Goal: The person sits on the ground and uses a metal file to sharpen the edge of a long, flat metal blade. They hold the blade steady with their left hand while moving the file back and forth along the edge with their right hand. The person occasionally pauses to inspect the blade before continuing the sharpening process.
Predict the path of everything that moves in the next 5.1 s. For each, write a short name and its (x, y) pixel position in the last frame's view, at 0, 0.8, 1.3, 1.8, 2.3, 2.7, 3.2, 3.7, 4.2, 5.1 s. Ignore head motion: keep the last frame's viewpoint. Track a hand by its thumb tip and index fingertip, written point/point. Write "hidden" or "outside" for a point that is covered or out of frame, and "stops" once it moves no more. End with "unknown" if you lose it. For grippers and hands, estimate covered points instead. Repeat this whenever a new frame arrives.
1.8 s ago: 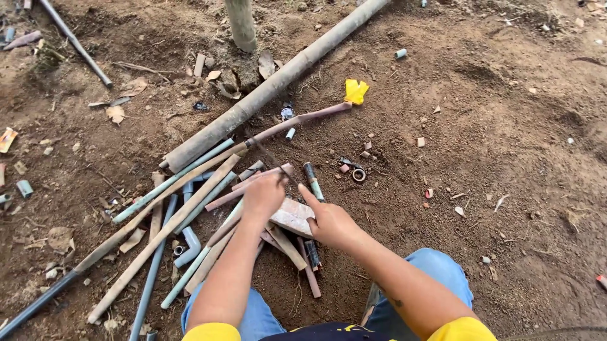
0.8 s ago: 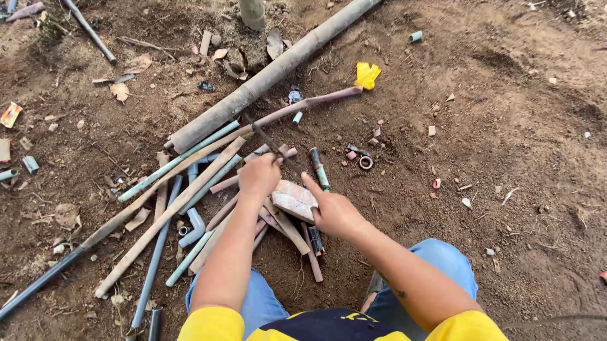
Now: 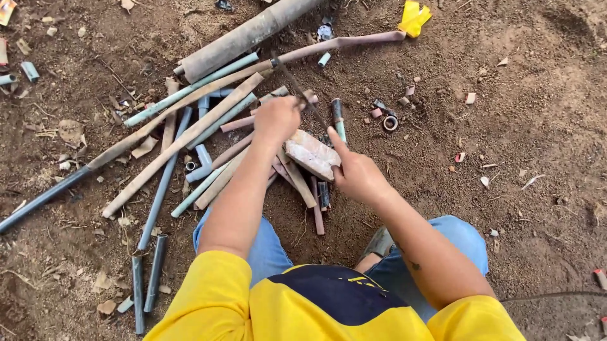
thin dark hacksaw: (305, 99) (308, 98) (306, 97) (304, 97) (308, 90) (308, 92) (309, 94) (308, 92) (309, 88) (312, 86)
dusty pink plastic pipe: (262, 132) (264, 132) (258, 126) (254, 121) (261, 127) (263, 129) (262, 126) (260, 123) (264, 123) (268, 125)
left hand: (299, 109)/(297, 113) (304, 111)/(301, 115) (295, 105)/(295, 110) (289, 99)/(286, 102) (300, 106)/(297, 108) (303, 106)/(298, 109) (306, 104)/(301, 111) (300, 100)/(295, 104) (301, 102)/(301, 106) (311, 103)/(305, 108)
right hand: (338, 168)/(333, 130) (337, 167)/(334, 126) (334, 169)/(331, 129) (336, 170)/(331, 128) (334, 163)/(331, 122) (335, 163)/(332, 122) (334, 161)/(331, 121) (333, 161)/(330, 120) (334, 159)/(332, 118) (334, 156)/(332, 114)

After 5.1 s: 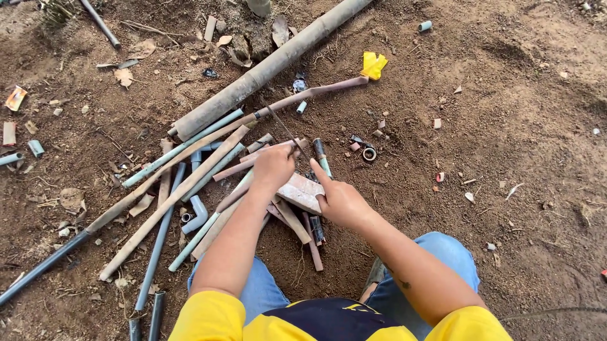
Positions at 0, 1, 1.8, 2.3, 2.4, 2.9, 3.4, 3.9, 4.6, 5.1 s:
thin dark hacksaw: (293, 139) (290, 138) (288, 135) (293, 131) (290, 134) (286, 138) (284, 139) (283, 138) (304, 129) (291, 146)
dusty pink plastic pipe: (260, 177) (258, 173) (257, 173) (264, 173) (256, 171) (255, 175) (246, 169) (244, 169) (255, 174) (256, 174)
left hand: (296, 154)/(292, 159) (291, 147)/(289, 155) (292, 148)/(288, 154) (298, 155)/(295, 157) (292, 150)/(290, 153) (286, 147)/(285, 153) (276, 141)/(276, 145) (275, 139)/(270, 144) (285, 146)/(282, 142) (290, 150)/(286, 148)
right hand: (320, 197)/(313, 160) (322, 198)/(315, 160) (322, 196)/(315, 158) (323, 194)/(318, 158) (320, 197)/(315, 161) (320, 200)/(313, 162) (318, 200)/(312, 162) (318, 201)/(312, 162) (334, 188)/(332, 163) (331, 196)/(322, 172)

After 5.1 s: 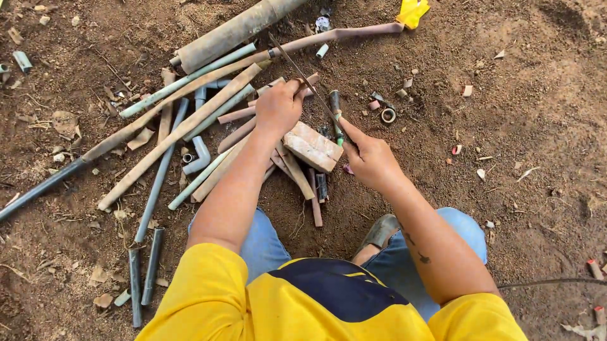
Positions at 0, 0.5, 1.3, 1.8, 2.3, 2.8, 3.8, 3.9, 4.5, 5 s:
left hand: (306, 92)/(301, 89) (295, 91)/(290, 90) (292, 88)/(291, 91) (311, 98)/(306, 101) (305, 96)/(303, 98) (295, 92)/(292, 94) (307, 96)/(307, 98) (299, 93)/(297, 96) (307, 97)/(305, 99) (296, 90)/(295, 87)
right hand: (348, 147)/(341, 120) (356, 153)/(346, 121) (351, 145)/(334, 111) (346, 147)/(338, 113) (341, 151)/(338, 113) (338, 152)/(337, 113) (336, 150)/(337, 113) (336, 152)/(337, 114) (350, 146)/(337, 112) (350, 146)/(335, 112)

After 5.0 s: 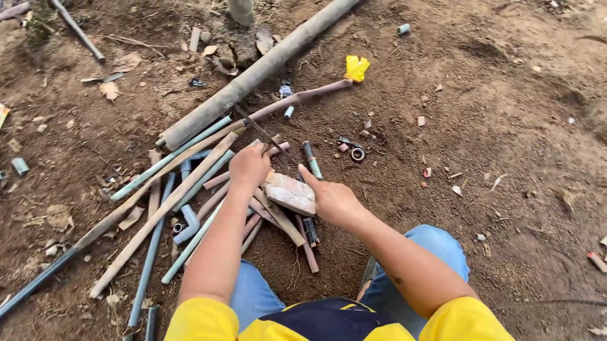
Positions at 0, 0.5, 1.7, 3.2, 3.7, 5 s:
dusty pink plastic pipe: (238, 178) (244, 182) (247, 184) (253, 183) (247, 181) (241, 181)
left hand: (269, 153)/(268, 151) (276, 160)/(277, 157) (282, 159)/(280, 159) (283, 159)/(286, 155) (279, 156)/(281, 153) (273, 152)/(274, 148)
right hand: (320, 192)/(302, 166) (318, 194)/(302, 165) (318, 193)/(305, 164) (312, 198)/(308, 161) stops

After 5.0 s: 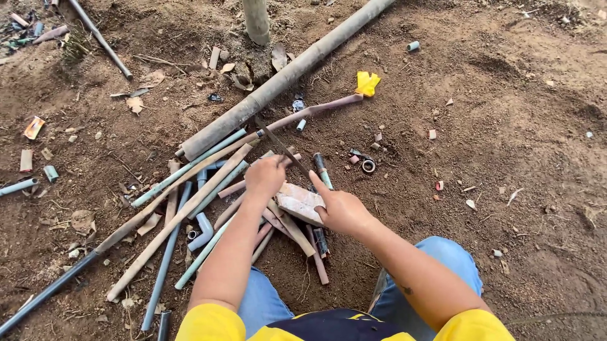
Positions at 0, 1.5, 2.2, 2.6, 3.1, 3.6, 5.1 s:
left hand: (285, 163)/(286, 160) (291, 165)/(289, 166) (295, 170)/(295, 171) (294, 172)/(291, 174) (283, 168)/(281, 169) (285, 167)/(283, 169) (295, 174)/(295, 172)

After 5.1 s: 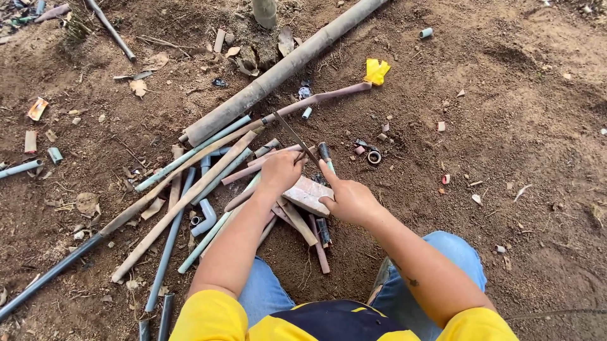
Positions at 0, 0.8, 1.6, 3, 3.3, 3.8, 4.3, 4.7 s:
thin dark hacksaw: (301, 141) (303, 143) (296, 148) (290, 154) (291, 156) (293, 154) (292, 151) (293, 156)
left hand: (302, 161)/(302, 159) (292, 155)/(286, 164) (297, 156)/(288, 160) (290, 155)/(281, 159) (289, 156)/(281, 161) (290, 155)/(284, 161) (294, 154)/(289, 165) (289, 154)/(281, 160)
right hand: (323, 200)/(325, 163) (331, 190)/(327, 169) (327, 186)/(320, 172) (325, 189)/(319, 177) (324, 190)/(320, 184) stops

